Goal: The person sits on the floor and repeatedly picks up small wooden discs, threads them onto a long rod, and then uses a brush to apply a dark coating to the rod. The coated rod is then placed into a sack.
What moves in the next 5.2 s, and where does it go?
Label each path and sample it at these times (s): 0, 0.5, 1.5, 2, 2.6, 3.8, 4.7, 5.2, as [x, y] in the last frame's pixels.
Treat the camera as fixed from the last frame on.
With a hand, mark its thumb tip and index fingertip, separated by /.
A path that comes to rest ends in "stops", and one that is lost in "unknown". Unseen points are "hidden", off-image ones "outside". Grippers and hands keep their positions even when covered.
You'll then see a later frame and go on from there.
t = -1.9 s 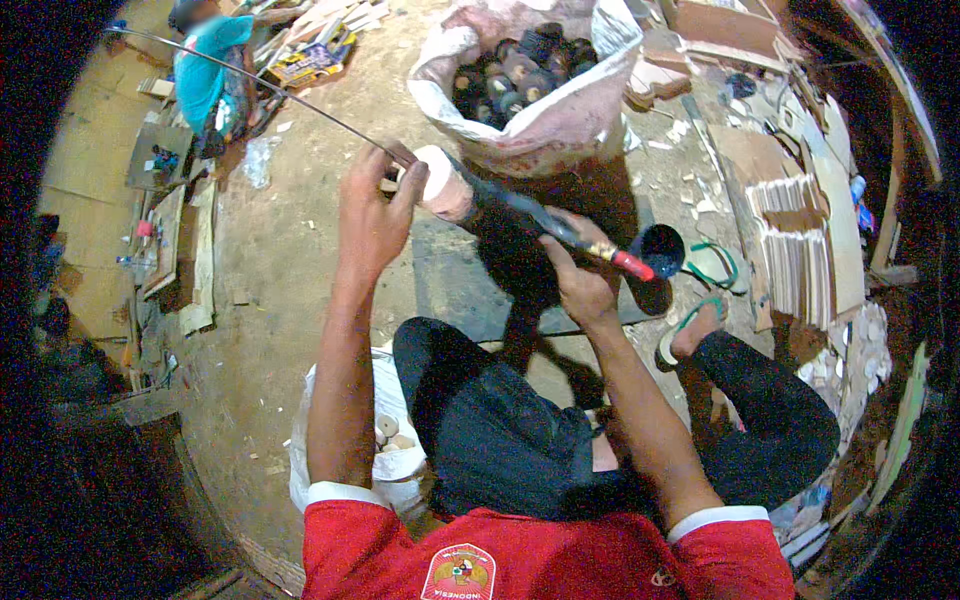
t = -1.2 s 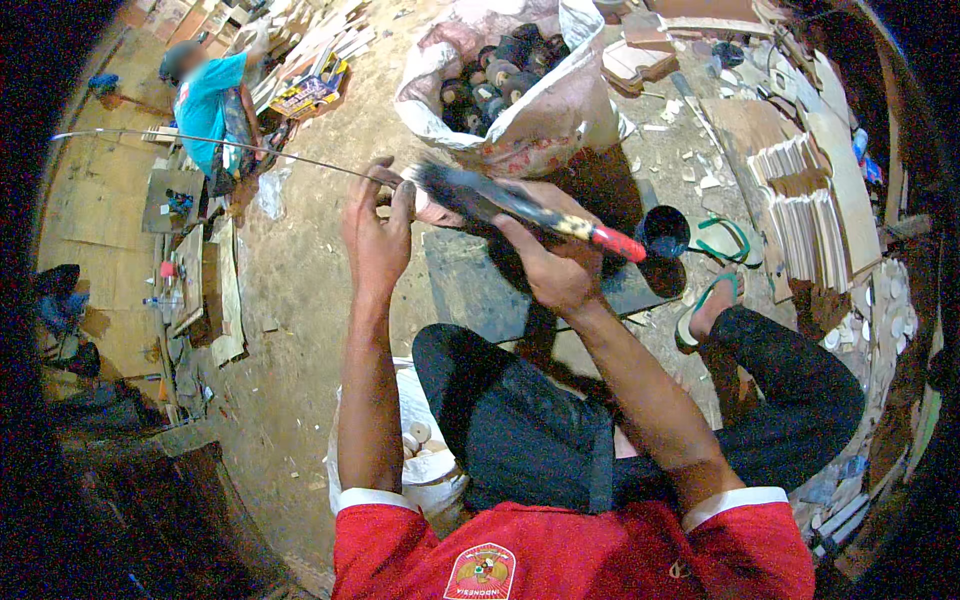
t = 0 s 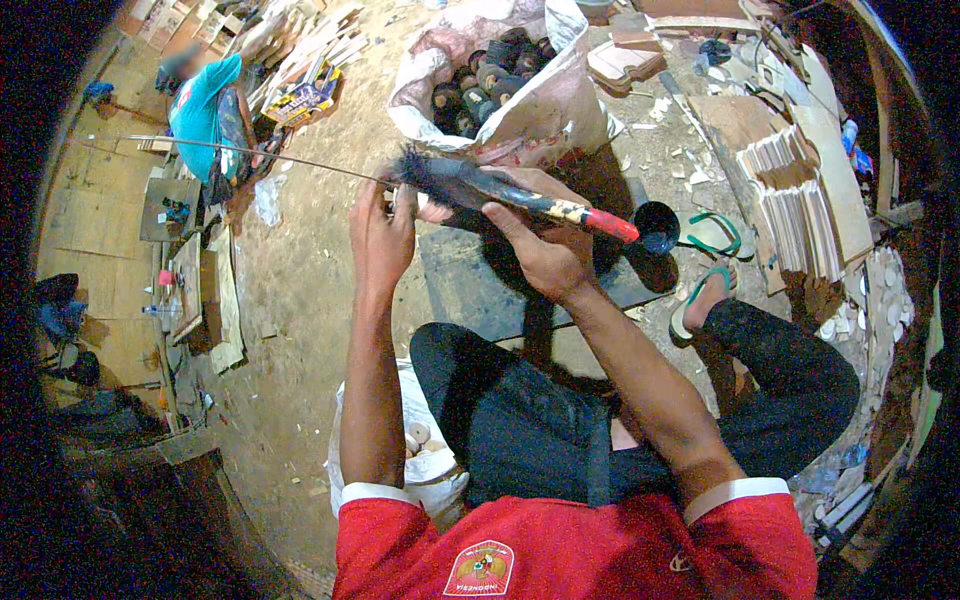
metal rod stacked with wooden discs: [444, 210] [438, 209] [432, 212] [442, 216] [463, 206] [460, 206] [461, 210] [451, 213]
paintbrush with red-tipped handle: [513, 195] [515, 218] [517, 244] [504, 204] [553, 236] [546, 227] [543, 232] [520, 249]
right hand: [509, 229]/[509, 211] [507, 234]/[511, 216] [496, 239]/[503, 220] [499, 236]/[505, 215] [532, 227]/[539, 213] [528, 239]/[536, 220] [526, 239]/[530, 218] [514, 252]/[517, 236]

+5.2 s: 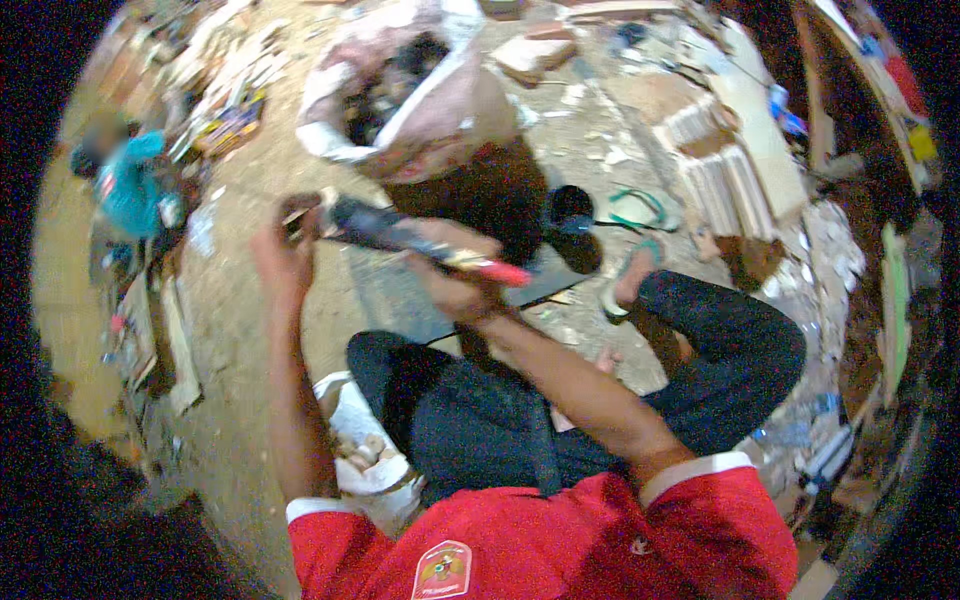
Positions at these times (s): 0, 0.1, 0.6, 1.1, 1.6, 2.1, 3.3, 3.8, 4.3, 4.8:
metal rod stacked with wooden discs: [360, 223] [365, 226] [360, 233] [359, 225] [358, 220] [348, 231] [370, 226] [395, 236] [394, 243] [361, 232]
paintbrush with red-tipped handle: [427, 249] [451, 239] [571, 201] [605, 199] [450, 227] [447, 247] [442, 196] [466, 164] [457, 182] [442, 256]
left hand: [313, 209]/[312, 201] [306, 213]/[304, 207] [299, 231]/[298, 222] [303, 213]/[302, 214] [306, 203]/[301, 205] [295, 212]/[291, 216] [325, 210]/[322, 208] [335, 216]/[331, 214] [329, 226]/[333, 214] [318, 223]/[317, 216]
right hand: [421, 253]/[423, 237] [453, 248]/[460, 241] [569, 203]/[588, 203] [602, 190]/[612, 203] [438, 239]/[439, 225] [420, 247]/[419, 234] [422, 210]/[426, 204] [444, 187]/[448, 189] [440, 200]/[443, 204] [419, 241]/[434, 234]

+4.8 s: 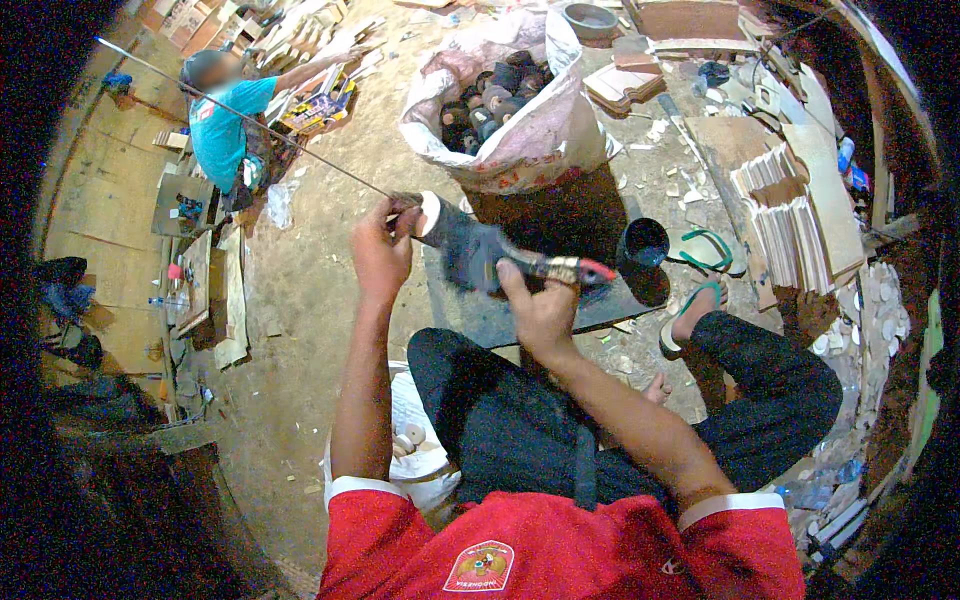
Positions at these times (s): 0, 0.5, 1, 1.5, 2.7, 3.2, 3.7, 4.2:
paintbrush with red-tipped handle: [525, 264] [515, 285] [654, 235] [671, 236] [524, 195] [533, 228] [535, 257] [521, 252]
left hand: [413, 214]/[414, 207] [399, 212]/[397, 199] [404, 203]/[407, 196] [404, 201]/[403, 194] [422, 196]/[410, 202] [419, 197]/[406, 204] stops
right hand: [507, 247]/[520, 243] [505, 278]/[516, 280] [649, 236]/[664, 244] [672, 229]/[676, 236] [505, 223]/[512, 215] [513, 231]/[519, 222] [514, 253]/[522, 243] [506, 253]/[513, 244]

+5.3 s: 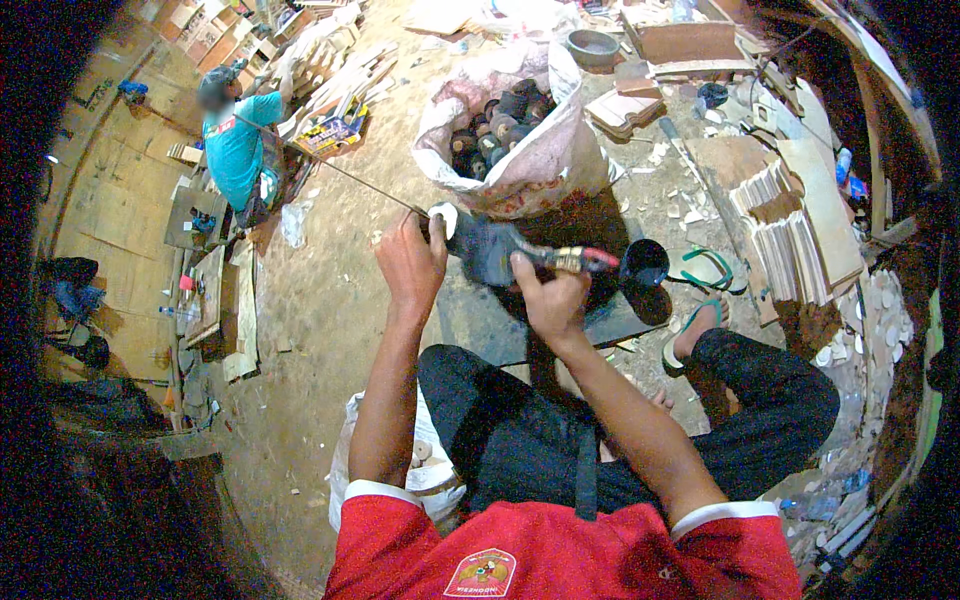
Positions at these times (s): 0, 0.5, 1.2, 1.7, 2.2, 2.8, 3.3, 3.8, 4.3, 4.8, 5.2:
metal rod stacked with wooden discs: [465, 235] [471, 233] [464, 247] [467, 250] [473, 238] [466, 234] [464, 268] [455, 276] [448, 283] [440, 286] [438, 268]
paintbrush with red-tipped handle: [533, 256] [540, 266] [529, 240] [519, 231] [546, 243] [533, 245] [581, 280] [554, 274] [583, 295] [579, 297] [589, 294]
left hand: [436, 218]/[425, 226] [436, 217]/[426, 226] [430, 223]/[416, 234] [430, 220]/[421, 228] [438, 216]/[427, 224] [427, 218]/[422, 220] [398, 246]/[398, 251] [393, 257]/[391, 261] [377, 258]/[375, 267] [367, 267]/[365, 278] [381, 257]/[380, 264]
right hand: [516, 251]/[522, 254] [526, 262]/[533, 263] [515, 255]/[520, 247] [505, 248]/[507, 244] [529, 240]/[533, 245] [519, 260]/[524, 257] [564, 284]/[574, 289] [534, 279]/[546, 285] [563, 290]/[565, 291] [560, 296]/[563, 295] [568, 283]/[574, 283]

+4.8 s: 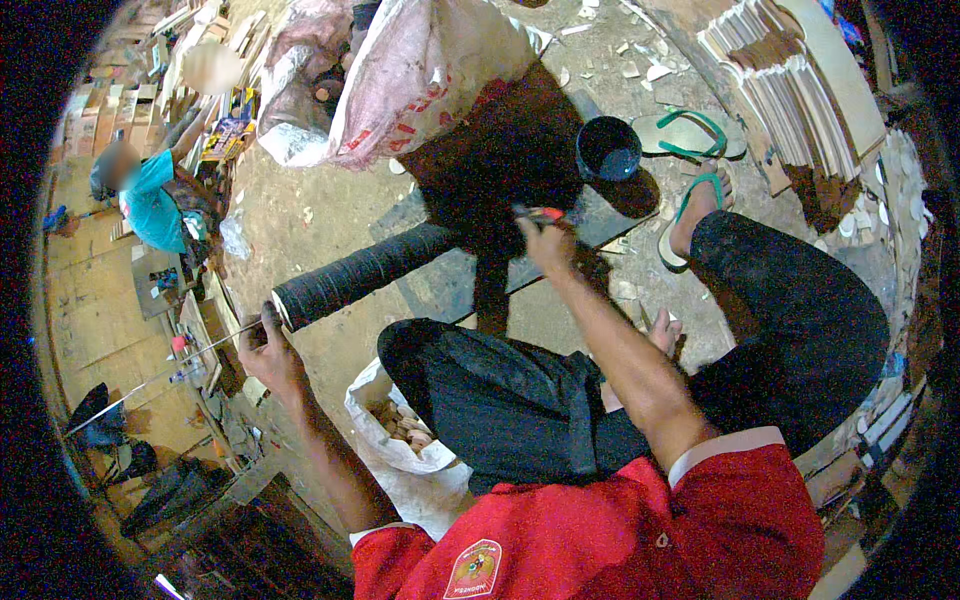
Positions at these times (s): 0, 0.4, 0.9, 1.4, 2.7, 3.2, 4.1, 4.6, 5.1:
metal rod stacked with wooden discs: [353, 277] [333, 268] [329, 262] [326, 241] [342, 233] [356, 254] [358, 259] [361, 252] [349, 256]
paintbrush with red-tipped handle: [534, 214] [542, 206] [418, 230] [408, 254] [443, 229] [529, 214] [478, 235] [477, 231] [437, 239]
left hand: [264, 304]/[270, 312] [268, 289]/[273, 295] [269, 277]/[271, 287] [274, 243]/[275, 257] [287, 223]/[294, 234] [290, 236]/[295, 242] [287, 279]/[287, 281] [292, 277]/[285, 280] [309, 262]/[310, 260]
right hand: [509, 221]/[513, 216] [515, 201]/[523, 196] [390, 242]/[405, 228] [382, 250]/[399, 237] [434, 203]/[454, 208] [510, 191]/[532, 187] [472, 248]/[483, 235] [480, 242]/[484, 230] [430, 243]/[446, 226]

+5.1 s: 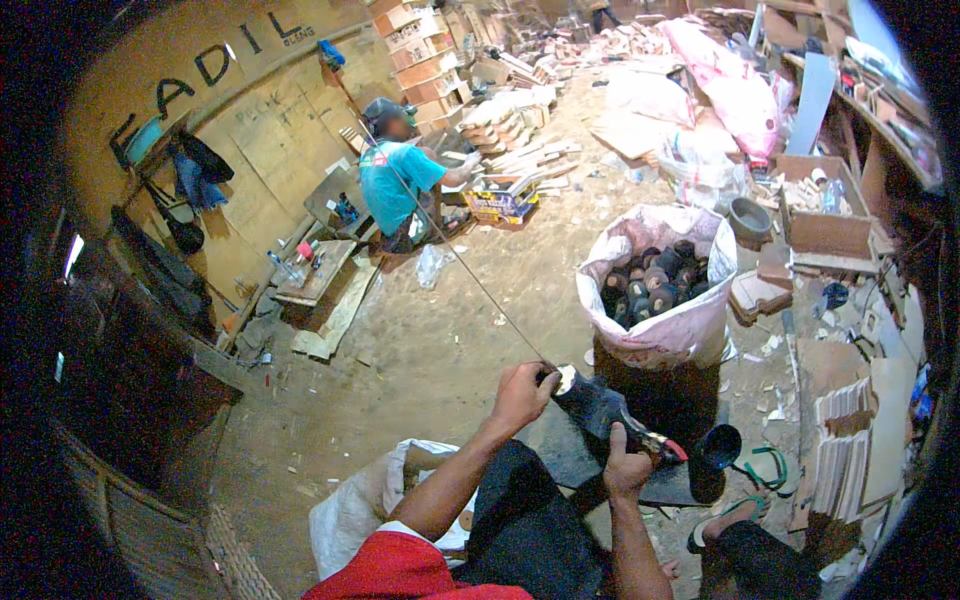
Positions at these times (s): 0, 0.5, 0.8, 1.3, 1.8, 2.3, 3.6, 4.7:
metal rod stacked with wooden discs: [579, 396] [593, 420] [589, 426] [597, 440] [614, 446] [577, 321] [610, 244] [914, 188]
paintbrush with red-tipped handle: [633, 430] [682, 446] [710, 445] [755, 483] [721, 469] stops
left hand: [557, 376]/[553, 374] [584, 374]/[579, 370] [574, 378]/[571, 374] [549, 393]/[549, 392] [591, 388]/[588, 385] [571, 94]/[548, 113] outside [772, 251]/[775, 251]
right hand: [617, 429]/[625, 427] [677, 434]/[689, 440] [714, 440]/[715, 452] [764, 486]/[758, 489] [714, 496]/[701, 496] [656, 464]/[649, 461] [655, 471]/[652, 455] unknown

